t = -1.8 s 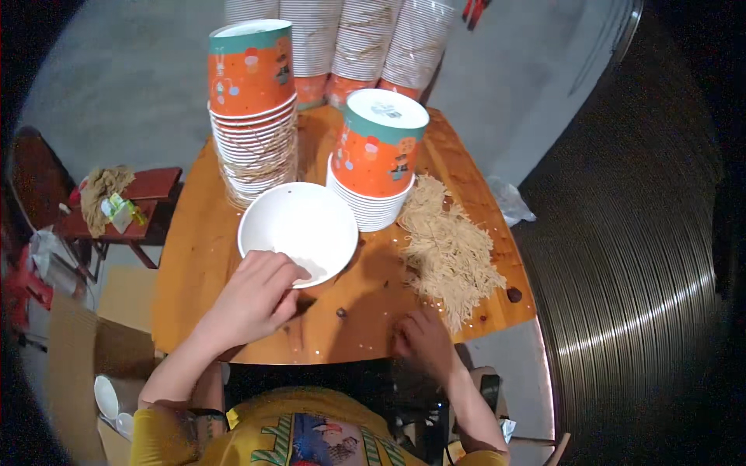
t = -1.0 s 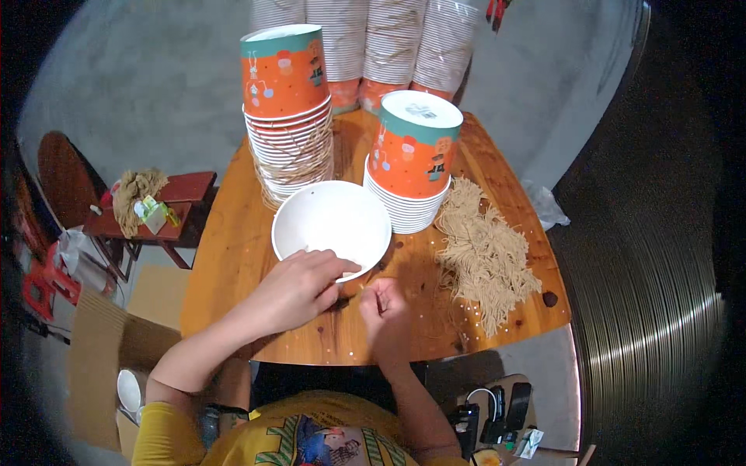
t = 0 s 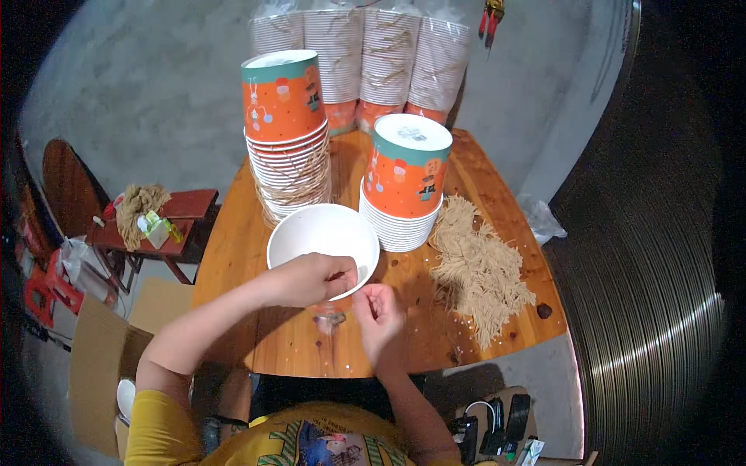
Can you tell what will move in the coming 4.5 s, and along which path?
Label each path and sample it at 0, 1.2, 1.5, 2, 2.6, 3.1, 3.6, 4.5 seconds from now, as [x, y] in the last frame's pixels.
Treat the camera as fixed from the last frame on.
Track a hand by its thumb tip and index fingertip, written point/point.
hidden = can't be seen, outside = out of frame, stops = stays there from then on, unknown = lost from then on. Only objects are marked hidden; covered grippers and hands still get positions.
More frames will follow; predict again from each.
piece of jute twine: [359, 291] [372, 285] [378, 278] [382, 283] [383, 283] [381, 283] [367, 285] [369, 283]
left hand: [351, 285]/[346, 285] [373, 275]/[376, 282] [367, 287]/[372, 292] [371, 284]/[373, 290] [374, 283]/[377, 289] [372, 285]/[377, 288] [367, 283]/[374, 279] [361, 292]/[373, 275]
right hand: [357, 294]/[361, 293] [375, 295]/[381, 289] [380, 268]/[388, 265] [383, 289]/[390, 292] [385, 288]/[392, 290] [380, 290]/[384, 295] [366, 295]/[373, 291] [369, 292]/[379, 288]

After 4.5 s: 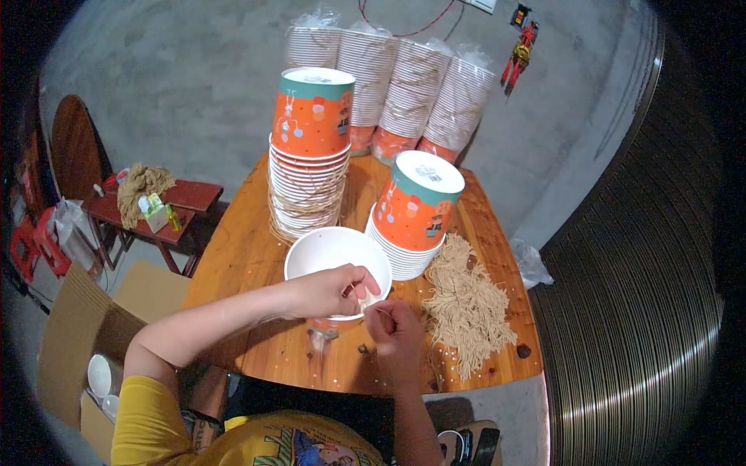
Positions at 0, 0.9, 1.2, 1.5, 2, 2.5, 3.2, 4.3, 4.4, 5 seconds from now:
left hand: [360, 312]/[373, 298] [356, 302]/[355, 302] [357, 301]/[357, 301] [358, 299]/[359, 300] [360, 302]/[361, 302] [357, 302]/[356, 304] [357, 297]/[356, 289] [360, 298]/[360, 278] [362, 298]/[361, 276] [361, 301]/[367, 282]

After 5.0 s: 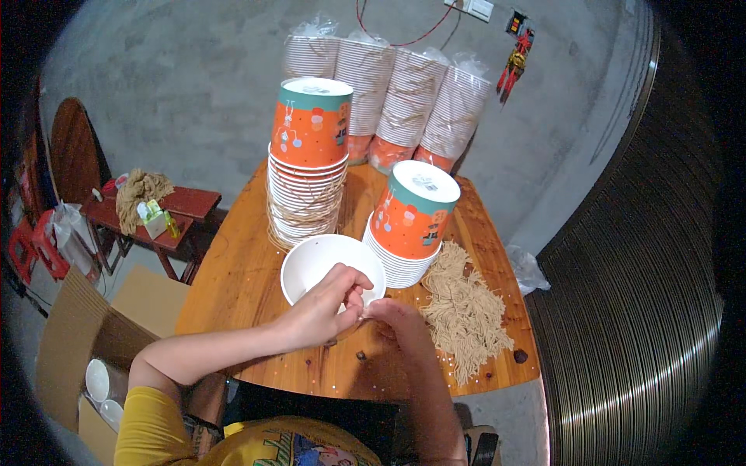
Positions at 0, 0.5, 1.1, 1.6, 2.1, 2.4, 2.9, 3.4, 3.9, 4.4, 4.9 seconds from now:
orange and teal paper bucket: [333, 282] [334, 282] [336, 283] [335, 281] [338, 283] [339, 283] [343, 284] [349, 287] [343, 296] [344, 297] [329, 294]
piece of jute twine: [365, 309] [366, 309] [369, 312] [369, 314] [372, 315] [374, 317] [369, 321] [372, 321] [333, 314] [335, 307] [345, 280]
left hand: [359, 308]/[365, 289] [359, 308]/[366, 291] [361, 310]/[369, 292] [357, 312]/[356, 307] [358, 307]/[354, 305] [362, 310]/[357, 306] [360, 308]/[353, 306] [338, 335]/[338, 326] [328, 312]/[317, 311] [317, 340]/[310, 327] [273, 291]/[277, 286]
right hand: [373, 308]/[366, 312] [369, 312]/[372, 313] [376, 310]/[378, 314] [379, 311]/[381, 314] [382, 316]/[383, 320] [386, 317]/[387, 315] [377, 329]/[383, 325] [391, 316]/[394, 310] [339, 303]/[345, 303] [349, 293]/[358, 295] [412, 288]/[404, 278]

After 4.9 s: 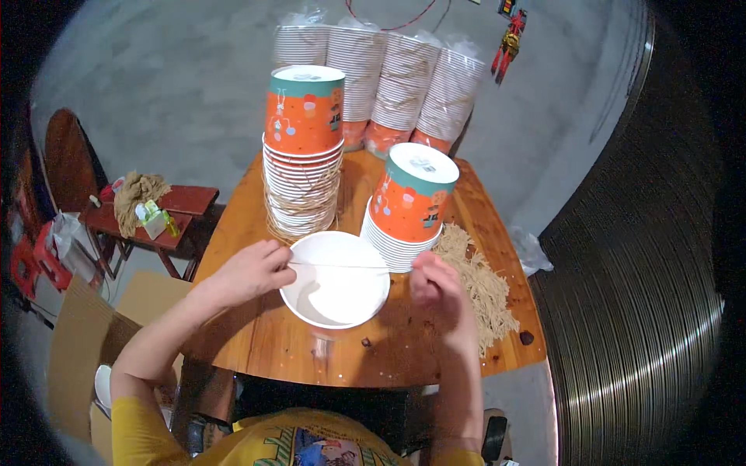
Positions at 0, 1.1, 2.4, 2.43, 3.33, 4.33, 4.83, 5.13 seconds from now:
piece of jute twine: [350, 267] [382, 264] [371, 259] [371, 259] [371, 259] [377, 271] [385, 272] [332, 260]
left hand: [277, 282]/[281, 276] [371, 303]/[369, 306] [358, 316]/[355, 299] [358, 316]/[355, 299] [352, 314]/[362, 293] [371, 278]/[370, 281] [376, 294]/[382, 293] [388, 305]/[389, 308]
right hand: [419, 272]/[410, 263] [427, 256]/[423, 244] [375, 314]/[384, 310] [375, 314]/[384, 310] [368, 310]/[377, 307] [379, 302]/[383, 301] [389, 316]/[390, 313] [386, 298]/[387, 294]

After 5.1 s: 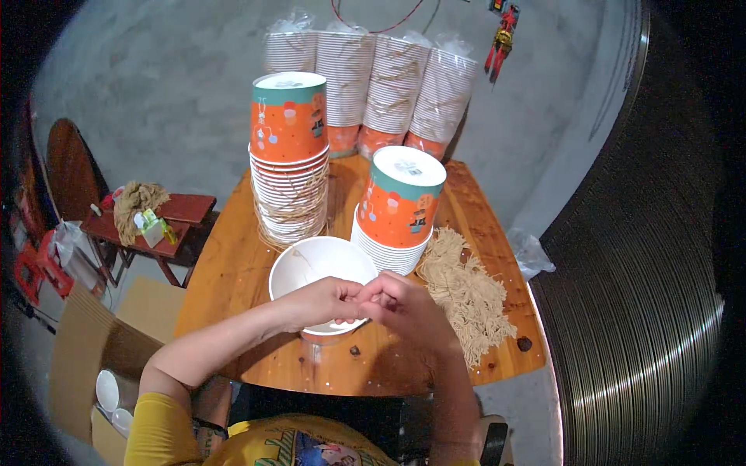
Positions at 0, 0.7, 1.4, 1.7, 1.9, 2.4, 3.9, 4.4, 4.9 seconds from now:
piece of jute twine: [312, 268] [365, 294] [355, 302] [354, 295] [361, 303] [361, 306] [363, 304] [364, 306] [368, 309]
left hand: [370, 313]/[372, 316] [370, 309]/[371, 316] [357, 307]/[364, 299] [356, 311]/[360, 297] [356, 313]/[360, 296] [358, 312]/[364, 292] [360, 312]/[359, 296] [362, 311]/[362, 283] [364, 313]/[367, 289]
right hand: [367, 306]/[368, 302] [378, 314]/[384, 310] [370, 322]/[373, 310] [365, 312]/[370, 308] [364, 313]/[372, 312] [367, 312]/[375, 312] [370, 312]/[375, 310] stops

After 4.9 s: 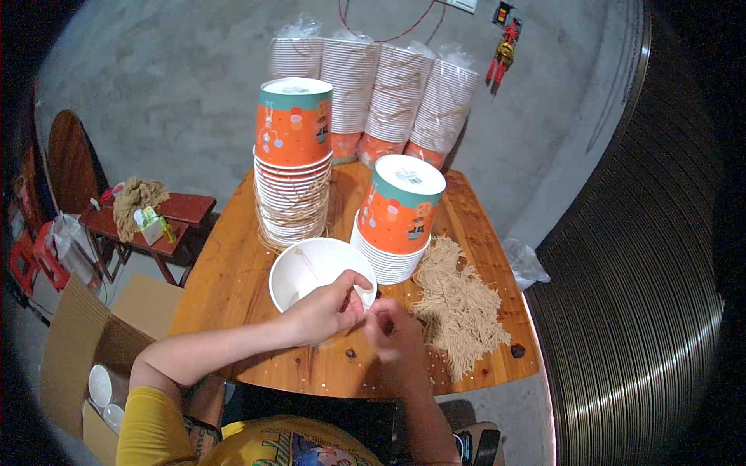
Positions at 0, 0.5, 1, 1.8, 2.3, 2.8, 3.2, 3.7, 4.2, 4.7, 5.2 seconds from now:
orange and teal paper bucket: [323, 285] [322, 285] [322, 284] [332, 284] [325, 284] [324, 291] [299, 300] [299, 297] [306, 300] [302, 299] [290, 323]
piece of jute twine: [365, 311] [370, 311] [366, 312] [352, 293] [326, 269] [337, 268] [335, 293] [318, 293] [301, 295] [319, 273] [309, 288]
left hand: [361, 315]/[364, 292] [358, 311]/[355, 309] [362, 306]/[355, 308] [339, 338]/[333, 326] [331, 316]/[329, 312] [327, 344]/[313, 333] [287, 331]/[285, 321] [287, 342]/[291, 327] [293, 356]/[293, 346] [291, 353]/[289, 340] [256, 309]/[262, 301]
right hand: [369, 318]/[372, 314] [379, 313]/[381, 312] [371, 318]/[377, 310] [379, 304]/[384, 298] [338, 302]/[338, 296] [344, 286]/[344, 283] [360, 311]/[354, 301] [332, 306]/[330, 300] [304, 297]/[307, 293] [301, 303]/[305, 301] [328, 283]/[327, 279]

